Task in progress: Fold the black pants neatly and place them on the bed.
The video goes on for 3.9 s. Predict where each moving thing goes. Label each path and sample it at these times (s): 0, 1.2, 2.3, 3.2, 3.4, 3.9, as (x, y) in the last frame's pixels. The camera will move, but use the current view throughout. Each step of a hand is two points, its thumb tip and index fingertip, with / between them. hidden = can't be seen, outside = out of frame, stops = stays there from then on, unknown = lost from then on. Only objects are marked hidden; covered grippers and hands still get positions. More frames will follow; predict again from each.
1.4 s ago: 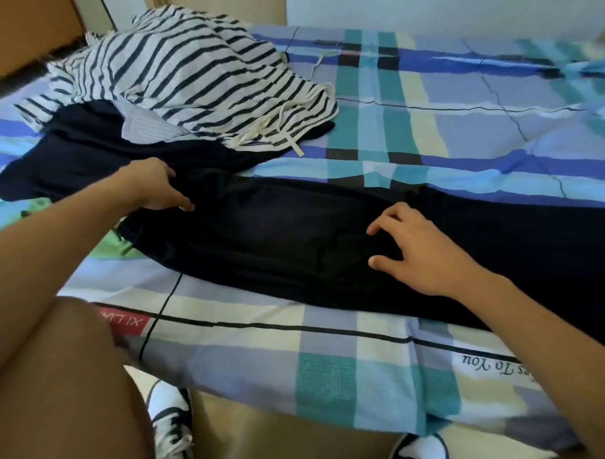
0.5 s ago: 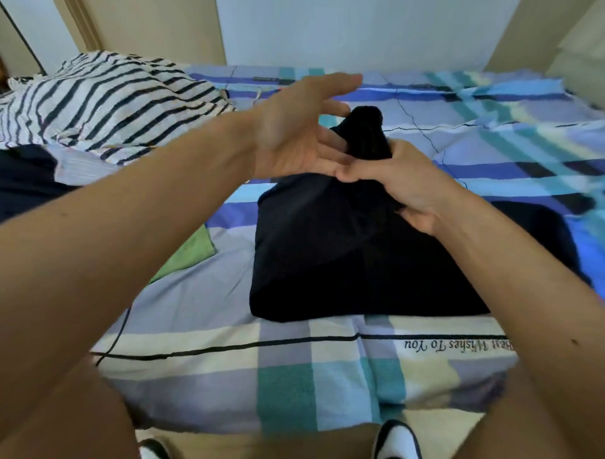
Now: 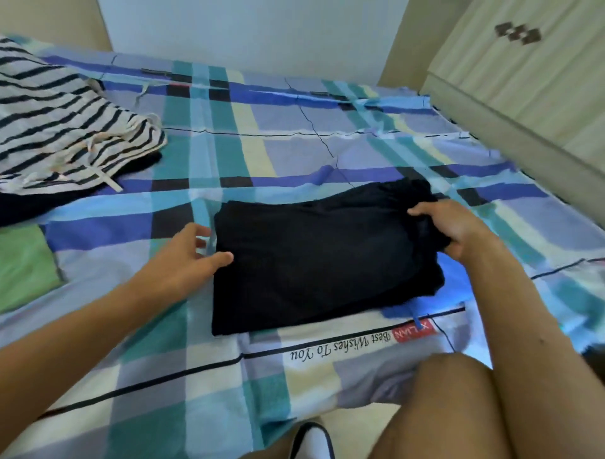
black pants: (326, 257) (219, 284) (132, 304) (134, 315) (138, 312) (192, 286)
left hand: (231, 254)/(215, 236) (117, 307)/(84, 223) (96, 256)/(87, 231) (160, 250)/(154, 224) (153, 251)/(124, 234) (153, 289)/(155, 275)
right hand: (408, 214)/(402, 213) (325, 248)/(319, 240) (164, 248)/(146, 241) (135, 368)/(150, 271) (159, 300)/(202, 226) (243, 230)/(255, 222)

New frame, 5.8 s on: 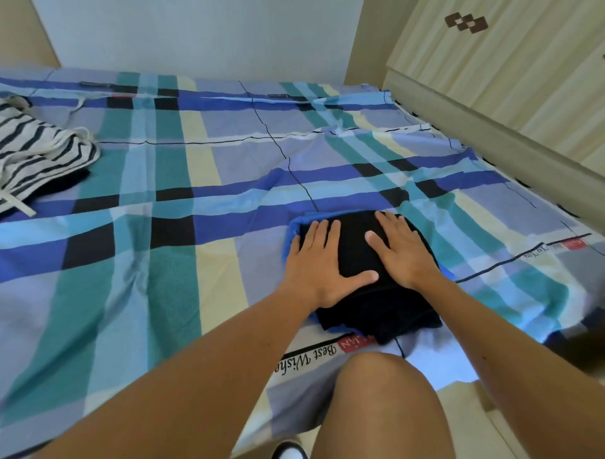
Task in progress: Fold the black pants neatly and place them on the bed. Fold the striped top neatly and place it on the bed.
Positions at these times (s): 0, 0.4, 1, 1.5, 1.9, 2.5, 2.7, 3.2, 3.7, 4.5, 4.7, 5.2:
black-and-white striped top: (40, 151) (40, 151) (40, 151) (40, 151) (40, 151) (40, 151) outside outside (18, 203) (179, 239) (155, 248) (132, 237)
left hand: (375, 271)/(335, 221) (358, 273)/(329, 227) outside outside outside outside outside (6, 234)/outside outside (30, 278)/(49, 250) (30, 224)/(19, 249) outside
right hand: (369, 235)/(378, 214) (375, 230)/(390, 212) (46, 248)/(57, 194) (25, 286)/(24, 236) (33, 286)/(31, 241) (45, 297)/(46, 248) (47, 296)/(48, 227) (75, 189)/(54, 193) (266, 154)/(268, 153) (265, 182)/(274, 169) (212, 185)/(217, 141) (224, 216)/(209, 216)

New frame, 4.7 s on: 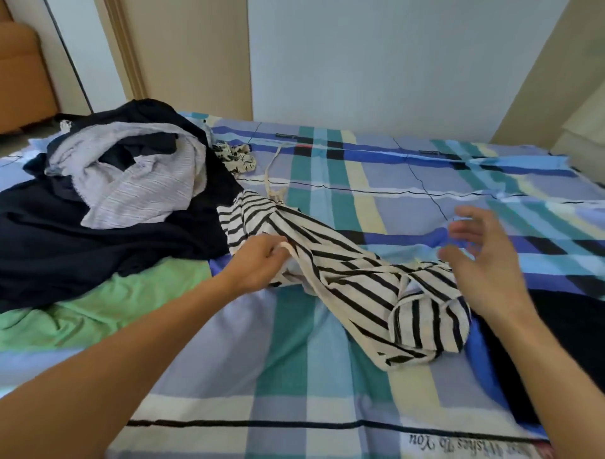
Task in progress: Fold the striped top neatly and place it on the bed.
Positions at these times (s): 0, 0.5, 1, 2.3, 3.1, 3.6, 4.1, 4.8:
black-and-white striped top: (350, 284) (337, 271) (358, 279) outside (301, 183) (284, 291) (285, 286) (289, 283)
left hand: (285, 247)/(273, 263) (273, 234)/(261, 238) (251, 215)/(265, 216) unknown
right hand: (432, 247)/(446, 212) (422, 273)/(408, 270) (476, 264)/(464, 269) unknown

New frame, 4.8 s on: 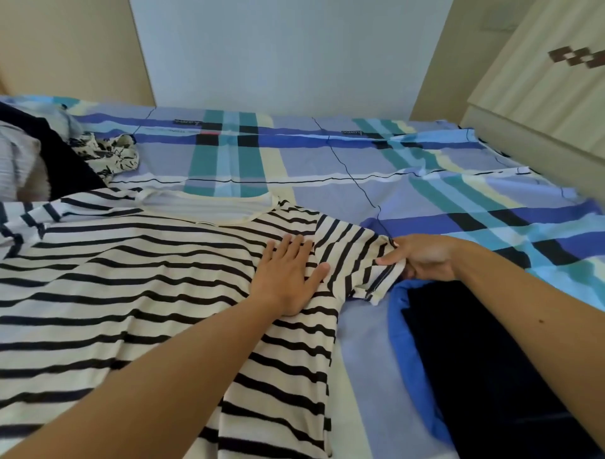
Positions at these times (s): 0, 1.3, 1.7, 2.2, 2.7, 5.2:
black-and-white striped top: (180, 322) (160, 385) (119, 374) (105, 364) (58, 384) outside
left hand: (326, 263)/(309, 235) (155, 318)/(153, 282) outside outside outside/(41, 166) unknown
right hand: (378, 268)/(372, 264) (252, 274)/(266, 245) (180, 252)/(206, 223) outside/(15, 231) (6, 196)/(42, 182) outside

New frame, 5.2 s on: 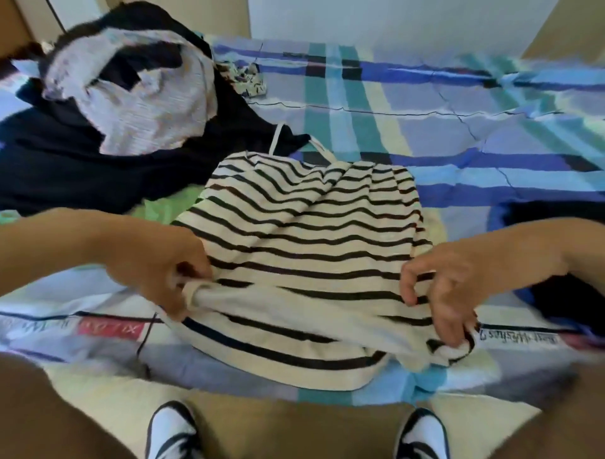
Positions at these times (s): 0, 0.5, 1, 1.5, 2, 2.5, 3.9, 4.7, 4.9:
black-and-white striped top: (312, 260) (298, 275) (315, 232) (314, 240) (320, 216) (320, 265) (315, 250) (257, 242) (241, 252)
right hand: (436, 326)/(409, 305) (388, 170)/(409, 175) (429, 155)/(432, 149) (403, 180)/(409, 167) (445, 178)/(449, 171) (404, 196)/(405, 198) (427, 196)/(414, 178) (361, 236)/(354, 230) (353, 240)/(349, 224)

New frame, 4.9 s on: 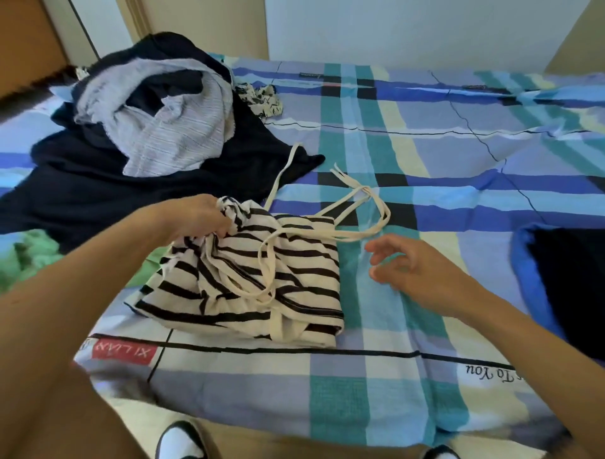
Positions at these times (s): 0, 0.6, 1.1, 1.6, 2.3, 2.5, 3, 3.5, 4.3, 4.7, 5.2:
black-and-white striped top: (253, 274) (263, 280) (252, 278) (249, 280) (267, 285) (258, 279) (249, 284) (252, 279) (355, 247) outside outside
left hand: (224, 231)/(223, 232) (304, 276)/(310, 234) (281, 240)/(276, 170) (232, 235)/(262, 224) (260, 269)/(274, 253) (263, 266)/(274, 253) (243, 216)/(241, 211) (232, 251)/(175, 257) (325, 225)/(315, 217) outside/(598, 166) outside/(578, 257)
right hand: (367, 269)/(363, 251) (345, 216)/(340, 210) (292, 160)/(297, 172) (294, 166)/(285, 163) (313, 175)/(327, 176) (313, 129)/(333, 135) (262, 272)/(263, 282) (313, 265)/(335, 225) (404, 249)/(394, 182) outside outside

